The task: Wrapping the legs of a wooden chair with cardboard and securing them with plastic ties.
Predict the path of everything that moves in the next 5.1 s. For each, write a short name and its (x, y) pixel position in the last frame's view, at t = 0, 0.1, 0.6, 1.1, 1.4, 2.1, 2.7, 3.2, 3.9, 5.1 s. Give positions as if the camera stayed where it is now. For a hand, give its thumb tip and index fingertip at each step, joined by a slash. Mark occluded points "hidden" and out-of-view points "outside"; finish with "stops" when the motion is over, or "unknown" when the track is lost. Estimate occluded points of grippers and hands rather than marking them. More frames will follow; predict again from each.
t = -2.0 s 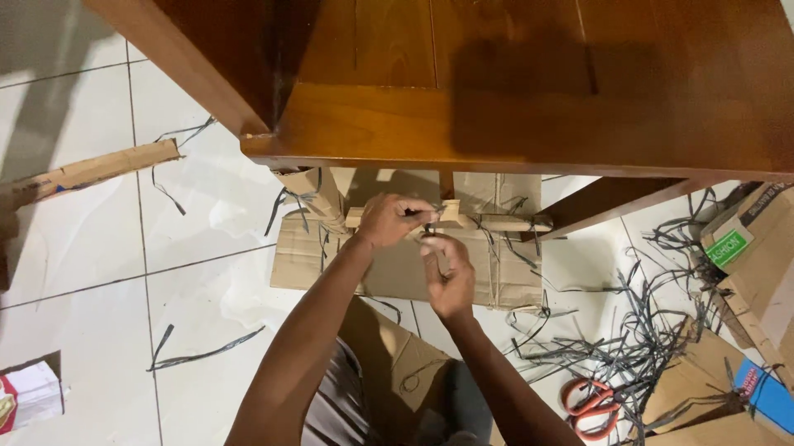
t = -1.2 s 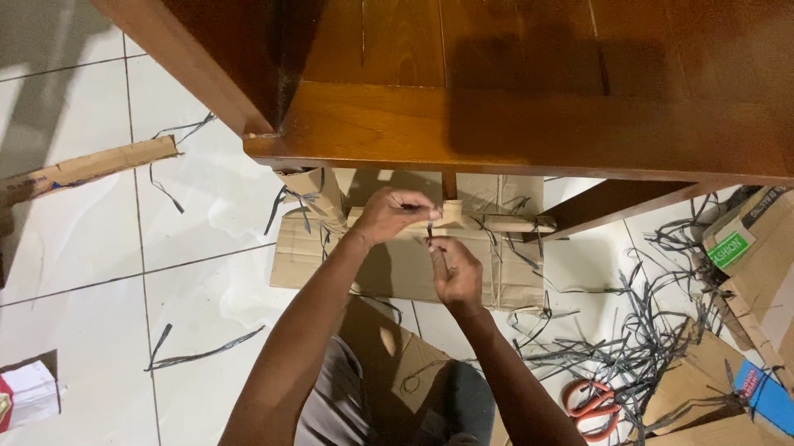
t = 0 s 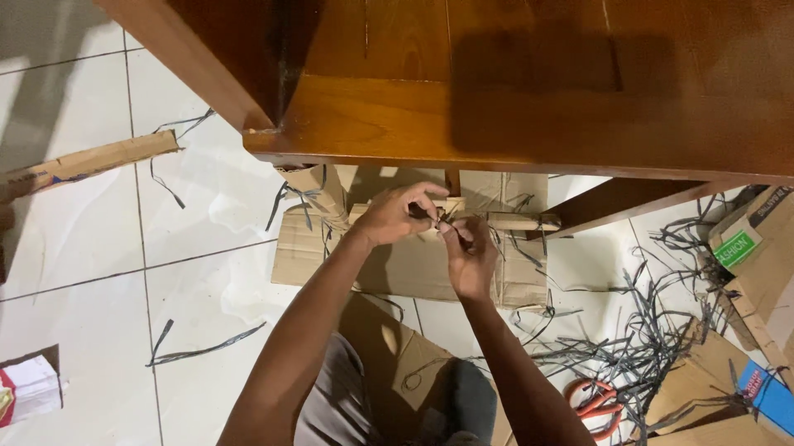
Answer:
left hand: (430, 225)/(445, 193) (430, 225)/(444, 191) (433, 208)/(440, 198) (443, 221)/(443, 216) (437, 211)/(434, 210) (437, 198)/(428, 202) (438, 198)/(436, 199) (442, 210)/(440, 207) (436, 205)/(432, 201) (435, 221)/(435, 195)
right hand: (447, 223)/(451, 222) (446, 221)/(451, 224) (443, 226)/(439, 227) (444, 220)/(444, 230) (442, 229)/(440, 231) (445, 244)/(435, 239) (446, 244)/(434, 245) (446, 250)/(434, 252) (441, 258)/(431, 255) (439, 231)/(433, 231)

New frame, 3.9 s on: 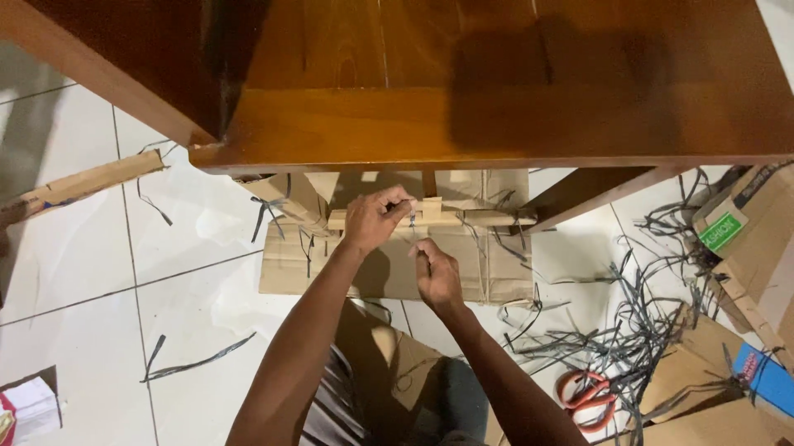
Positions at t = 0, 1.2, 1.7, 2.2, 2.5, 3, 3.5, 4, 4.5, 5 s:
left hand: (412, 202)/(408, 199) (411, 218)/(409, 193) (409, 218)/(412, 195) (404, 219)/(408, 191) (404, 221)/(409, 193) (404, 216)/(408, 205) (404, 218)/(403, 215) stops
right hand: (422, 255)/(412, 252) (413, 228)/(407, 228) (418, 218)/(415, 217) (416, 220)/(412, 217) (415, 225)/(411, 224) (415, 225)/(413, 222) (417, 221)/(415, 220) (416, 222)/(415, 221) (418, 229)/(416, 230) (417, 237)/(419, 244)

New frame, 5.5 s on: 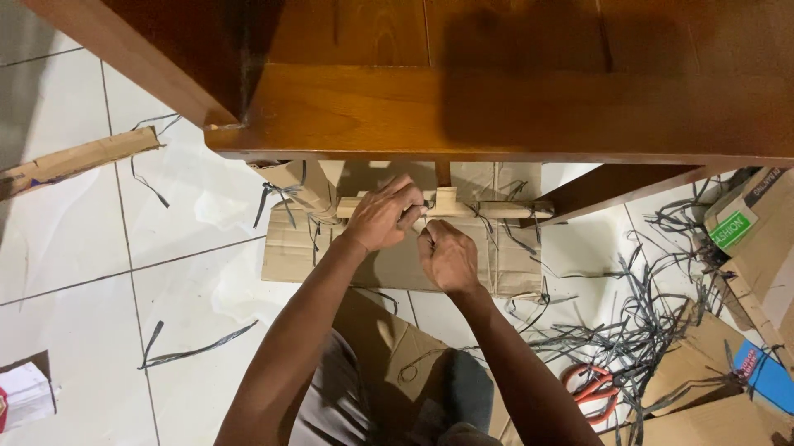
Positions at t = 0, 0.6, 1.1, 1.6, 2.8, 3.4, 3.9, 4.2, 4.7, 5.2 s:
left hand: (420, 207)/(415, 205) (424, 217)/(424, 209) (474, 340)/(479, 331) (472, 366)/(478, 364) (509, 395)/(520, 381) (572, 415)/(588, 409) (565, 368)/(560, 345) (541, 379)/(542, 366) (547, 402)/(549, 393) (546, 411)/(547, 401)
right hand: (427, 234)/(431, 241) (430, 304)/(434, 311) (499, 338)/(498, 342) (585, 365)/(584, 358) (580, 380)/(578, 367) (645, 397)/(649, 388) (581, 385)/(582, 371) (614, 405)/(624, 401) (588, 416)/(588, 412) (585, 432)/(588, 429)

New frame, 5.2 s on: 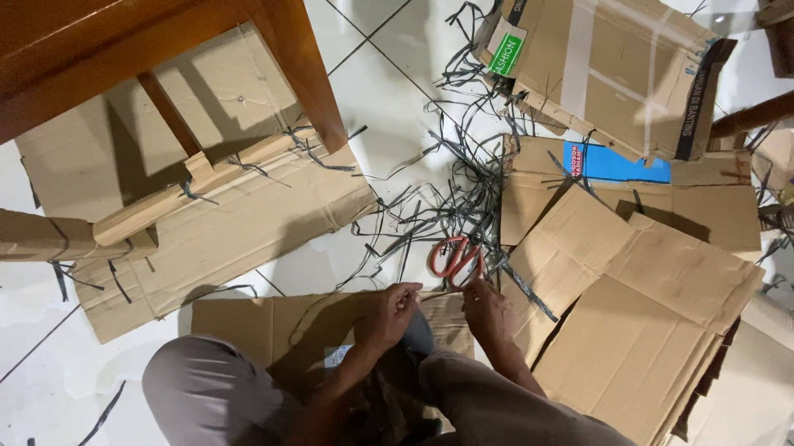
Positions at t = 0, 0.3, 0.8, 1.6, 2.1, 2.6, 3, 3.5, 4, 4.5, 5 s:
dark plastic tie: hidden hidden (393, 271) (352, 263) (274, 257) (228, 307) (192, 304) (134, 312) (178, 308) (188, 291) (188, 273)
left hand: (420, 295)/(421, 286) (423, 293)/(425, 291) (392, 275)/(399, 279) (299, 266)/(304, 274) (207, 293)/(215, 290) (171, 308)/(176, 310) (93, 352)/(96, 348) (78, 355)/(78, 351) (154, 300)/(161, 298) (169, 292)/(171, 289) (179, 262)/(182, 265)
right hand: (465, 291)/(465, 288) (439, 290)/(440, 293) (418, 288)/(417, 277) (469, 223)/(466, 224) (423, 226)/(415, 226) (281, 299)/(278, 287) (317, 245)/(324, 255) (316, 246)/(326, 252) (181, 284)/(180, 276) (212, 294)/(215, 279) (205, 280)/(215, 282)

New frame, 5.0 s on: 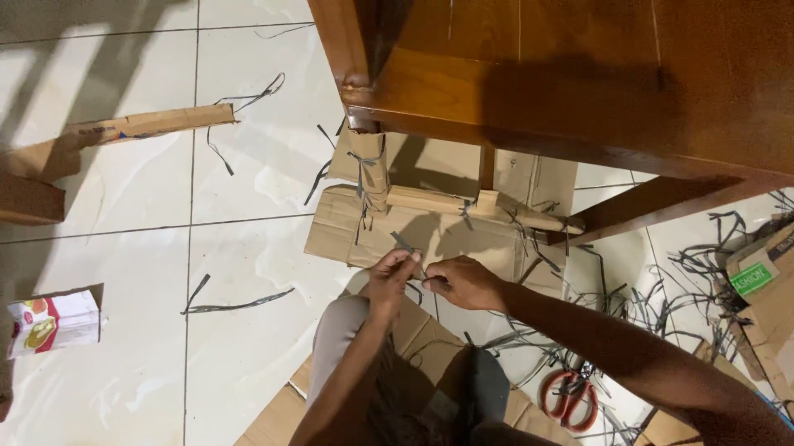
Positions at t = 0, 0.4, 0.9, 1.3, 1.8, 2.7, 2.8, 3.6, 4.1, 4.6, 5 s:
dark plastic tie: (418, 266) (408, 220) (397, 211) (422, 232) (442, 242) (411, 241) (409, 239) (405, 180) (412, 177) (406, 210) (408, 203)
left hand: (419, 254)/(416, 256) (399, 222)/(401, 215) (399, 202)/(402, 203) (398, 195)/(402, 195) (410, 193)/(402, 200) (415, 223)/(414, 230) (412, 218)/(412, 224) (407, 206)/(407, 208) (400, 212)/(404, 214) (398, 224)/(406, 223) (398, 215)/(403, 216)
right hand: (430, 283)/(430, 287) (420, 226)/(417, 218) (404, 212)/(400, 190) (411, 218)/(400, 187) (448, 262)/(442, 264) (410, 237)/(415, 236) (410, 237)/(412, 239) (406, 180)/(408, 177) (420, 167)/(413, 172) (413, 227)/(407, 239) (411, 226)/(406, 202)

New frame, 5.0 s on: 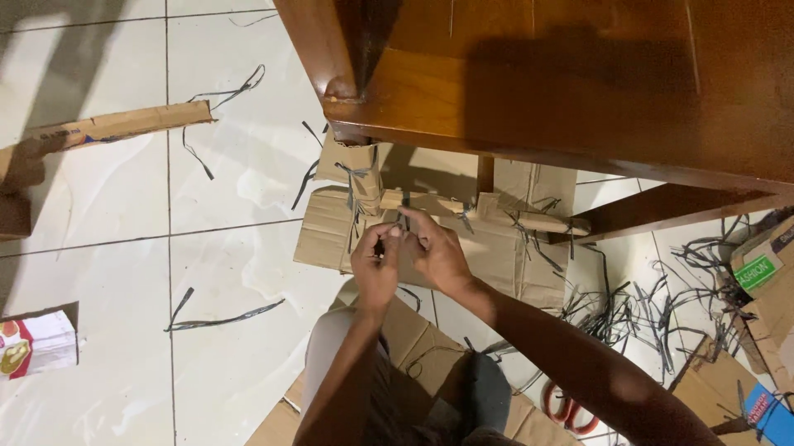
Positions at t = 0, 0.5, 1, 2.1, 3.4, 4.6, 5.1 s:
dark plastic tie: (404, 211) (391, 194) (385, 195) (406, 208) (404, 203) (412, 217) (420, 210)
left hand: (394, 225)/(399, 225) (378, 225)/(391, 221) (405, 225)/(395, 208) (409, 218)/(409, 226) (365, 217)/(374, 231) (404, 232)/(415, 243) (422, 215)/(425, 223)
right hand: (409, 236)/(402, 211) (405, 189)/(406, 198) (404, 181)/(407, 185) (400, 182)/(403, 184) (410, 181)/(393, 188) (420, 230)/(412, 220) (407, 239)/(406, 235)

